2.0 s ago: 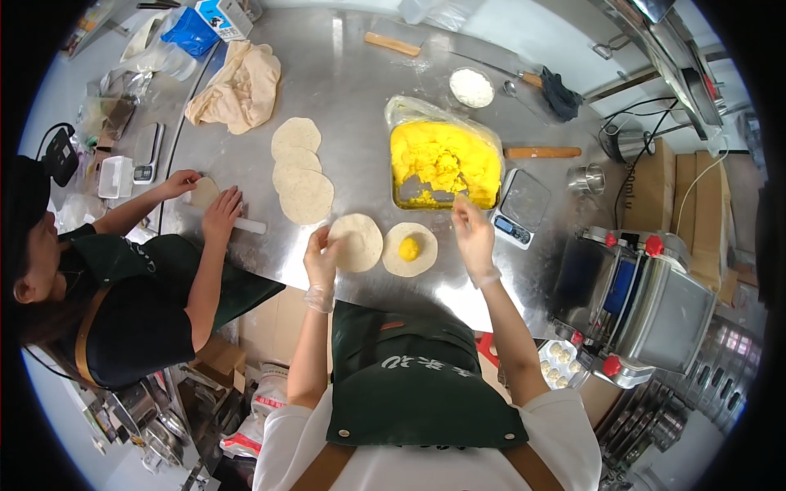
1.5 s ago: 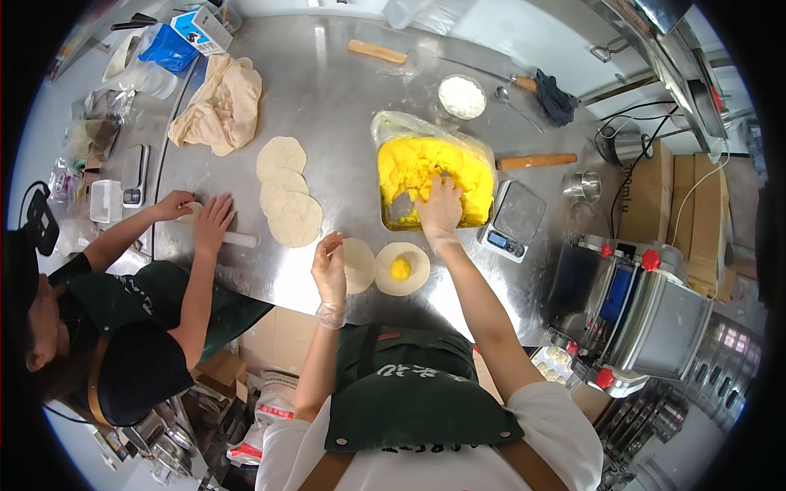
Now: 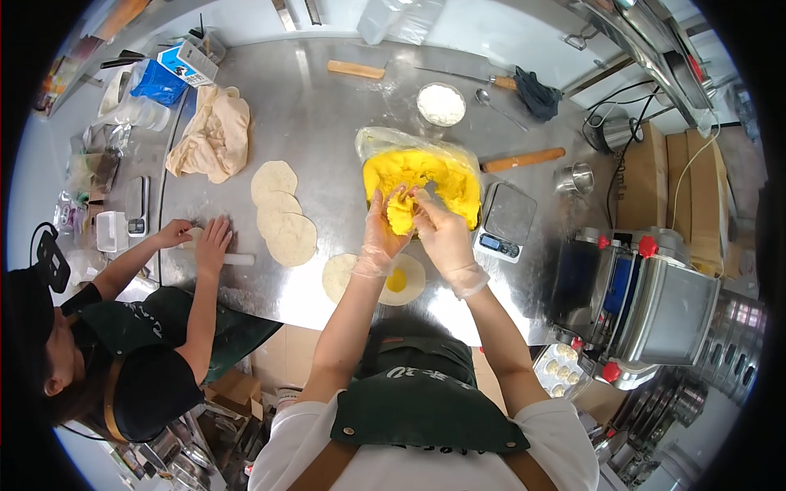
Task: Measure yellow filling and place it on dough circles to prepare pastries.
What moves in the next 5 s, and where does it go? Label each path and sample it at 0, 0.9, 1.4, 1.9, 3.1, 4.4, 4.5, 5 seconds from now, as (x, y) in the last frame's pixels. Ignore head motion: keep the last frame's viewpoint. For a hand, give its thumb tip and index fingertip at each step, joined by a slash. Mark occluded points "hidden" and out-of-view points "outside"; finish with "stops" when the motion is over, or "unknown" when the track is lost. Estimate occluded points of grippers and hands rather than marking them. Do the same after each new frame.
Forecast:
yellow filling ball: (400, 214) (414, 215) (410, 216) (408, 216) hidden (523, 213) (517, 211) (343, 281)
left hand: (376, 191)/(405, 186) (398, 200)/(416, 190) (402, 198)/(419, 191) (399, 198)/(411, 187) (389, 200)/(422, 189) (376, 211)/(388, 200) (375, 211)/(389, 201) (340, 214)/(354, 203)
right hand: (415, 222)/(413, 199) (414, 195)/(412, 178) (427, 193)/(427, 174) (413, 223)/(423, 208) (382, 248)/(380, 223) (506, 221)/(526, 194) (503, 221)/(523, 192) (536, 228)/(558, 211)

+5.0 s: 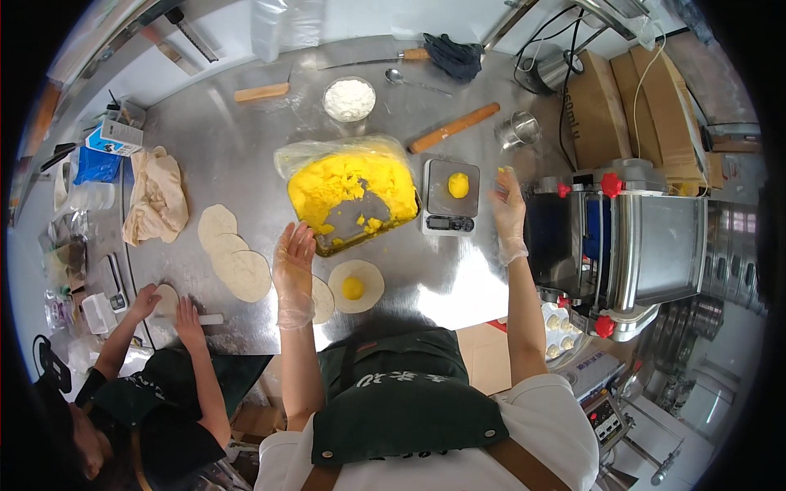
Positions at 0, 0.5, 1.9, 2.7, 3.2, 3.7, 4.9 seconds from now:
round dough wrapper: (247, 276) (247, 276) (247, 276) (250, 274) (275, 236) stops
left hand: (279, 241)/(292, 224) (275, 246)/(286, 231) (240, 280)/(235, 277) (246, 268)/(240, 267) (278, 242)/(264, 232) (331, 247)/(322, 234) (321, 203)/(348, 184)
right hand: (486, 193)/(505, 170) (470, 198)/(485, 168) (327, 293)/(314, 266) (387, 241)/(385, 227) (344, 217)/(335, 197) (321, 221)/(315, 212) (339, 210)/(335, 194)

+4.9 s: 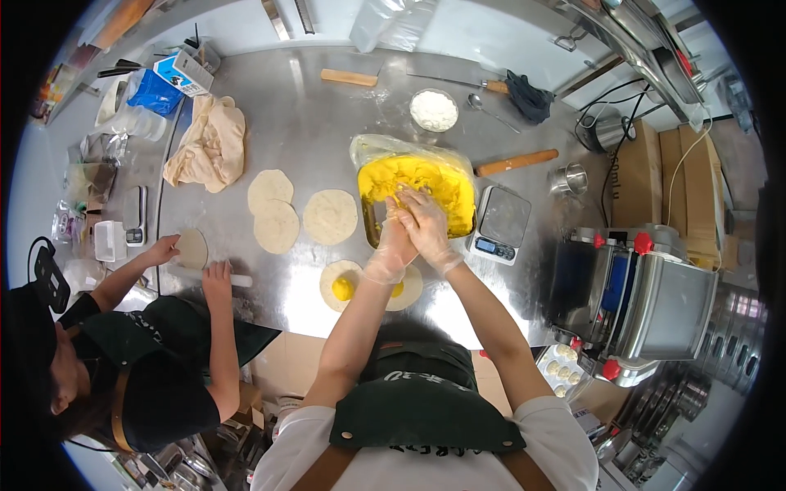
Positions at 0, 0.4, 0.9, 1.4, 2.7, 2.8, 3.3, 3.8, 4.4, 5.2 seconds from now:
yellow filling ball: (399, 206) (402, 216) (401, 215) (412, 221) (384, 215) (380, 215) (382, 231) (383, 247) (406, 227) (509, 220)
left hand: (385, 197)/(413, 187) (388, 198)/(412, 191) (390, 199)/(416, 190) (397, 204)/(414, 195) (366, 198)/(387, 191) (362, 199)/(383, 192) (372, 203)/(409, 195) (384, 214)/(403, 207) (385, 209)/(412, 206) (349, 205)/(372, 197)
right hand: (405, 208)/(403, 193) (417, 206)/(414, 189) (404, 222)/(402, 204) (415, 212)/(411, 190) (419, 261)/(424, 251) (418, 262)/(420, 255) (403, 222)/(399, 208) (391, 243)/(388, 223) (415, 233)/(421, 204) (525, 232)/(549, 214)

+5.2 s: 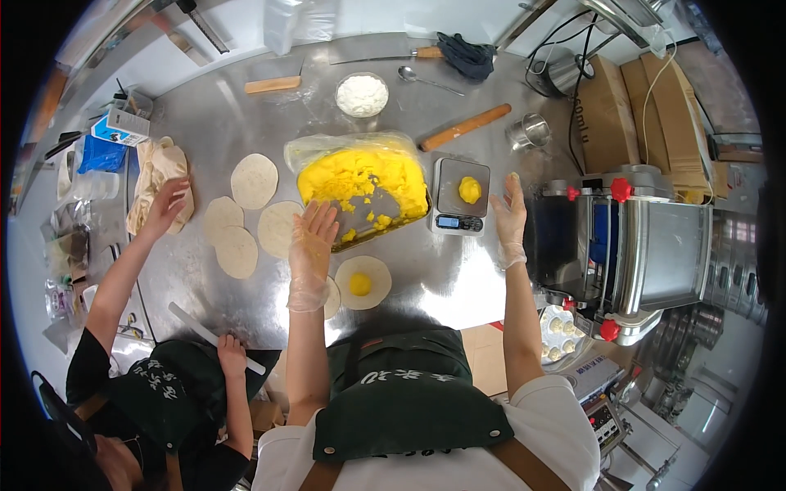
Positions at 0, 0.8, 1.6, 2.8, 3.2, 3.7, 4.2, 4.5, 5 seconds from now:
yellow filling ball: (469, 189) (469, 189) (390, 224) (352, 221) (462, 186) stops
left hand: (294, 216)/(318, 201) (275, 232)/(297, 216) (371, 208)/(390, 198) (318, 216)/(345, 200) (316, 221)/(344, 206) (277, 227)/(301, 212) (263, 234)/(288, 216) (254, 241)/(275, 222) (262, 242)/(284, 224)
right hand: (489, 199)/(512, 174) (477, 206)/(498, 177) (402, 230)/(409, 196) (375, 225)/(369, 197) (447, 198)/(460, 173) (495, 200)/(512, 178) (484, 201)/(497, 176) (472, 206)/(460, 174) (403, 212)/(399, 198)

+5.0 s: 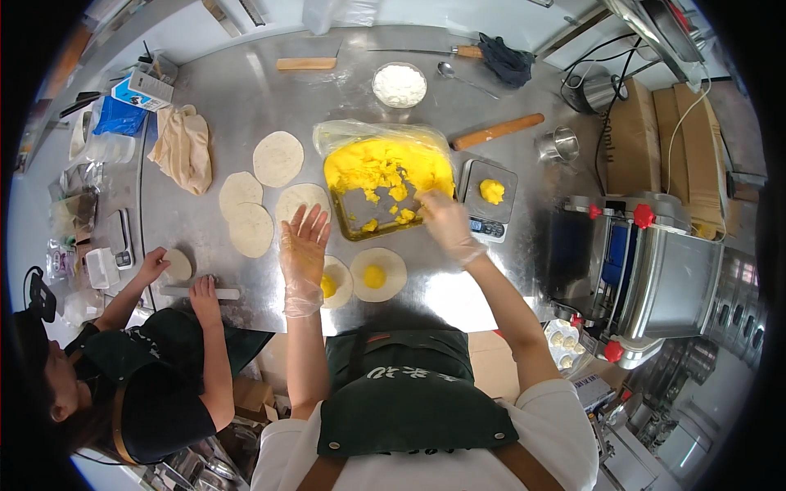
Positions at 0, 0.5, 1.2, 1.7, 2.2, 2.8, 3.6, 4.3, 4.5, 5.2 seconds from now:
yellow filling ball: (491, 191) (491, 191) (491, 191) (491, 191) (491, 191) (484, 191) (297, 214) stops
left hand: (280, 223)/(304, 206) (290, 225)/(315, 210) (286, 225)/(308, 211) (281, 228)/(301, 213) (280, 229)/(301, 215) (281, 233)/(300, 218) (257, 279)/(274, 263) (359, 236)/(355, 223) (359, 234)/(354, 221) (356, 210)/(344, 194)
right hand: (426, 208)/(424, 194) (381, 217)/(379, 216) (518, 194)/(516, 187) (524, 211)/(525, 200) (525, 213)/(527, 198) (492, 207)/(478, 181) (311, 218)/(293, 202) (344, 186)/(337, 167) (345, 186)/(340, 173) (383, 217)/(384, 191)

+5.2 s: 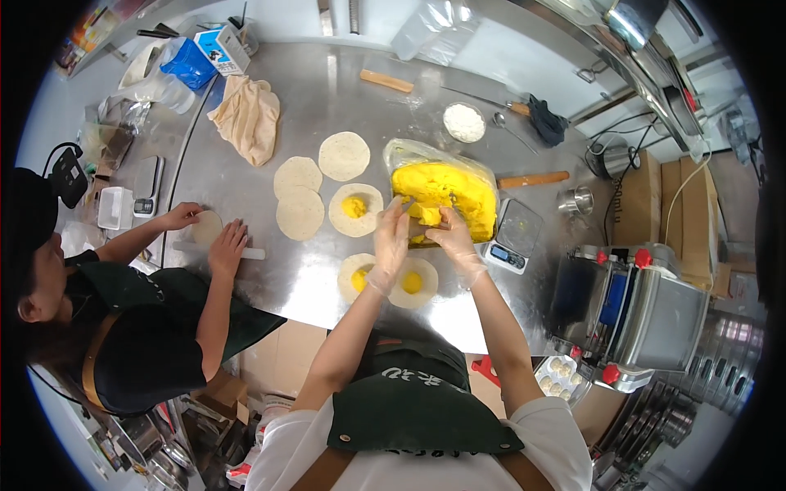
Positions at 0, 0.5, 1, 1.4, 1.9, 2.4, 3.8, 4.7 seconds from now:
yellow filling ball: (426, 215) (433, 228) (412, 226) (405, 220) (416, 222) (425, 229) (522, 225) (518, 226)
left hand: (408, 219)/(399, 204) (415, 202)/(441, 203) (396, 207)/(417, 208) (378, 200)/(407, 202) (398, 203)/(419, 202) (417, 209)/(436, 203) (402, 200)/(409, 195) (384, 207)/(394, 202)
right hand: (428, 232)/(432, 210) (449, 218)/(446, 203) (446, 222)/(452, 215) (422, 244)/(425, 234) (439, 233)/(432, 208) (425, 210)/(429, 191) (510, 231)/(528, 208) (531, 237)/(545, 218)

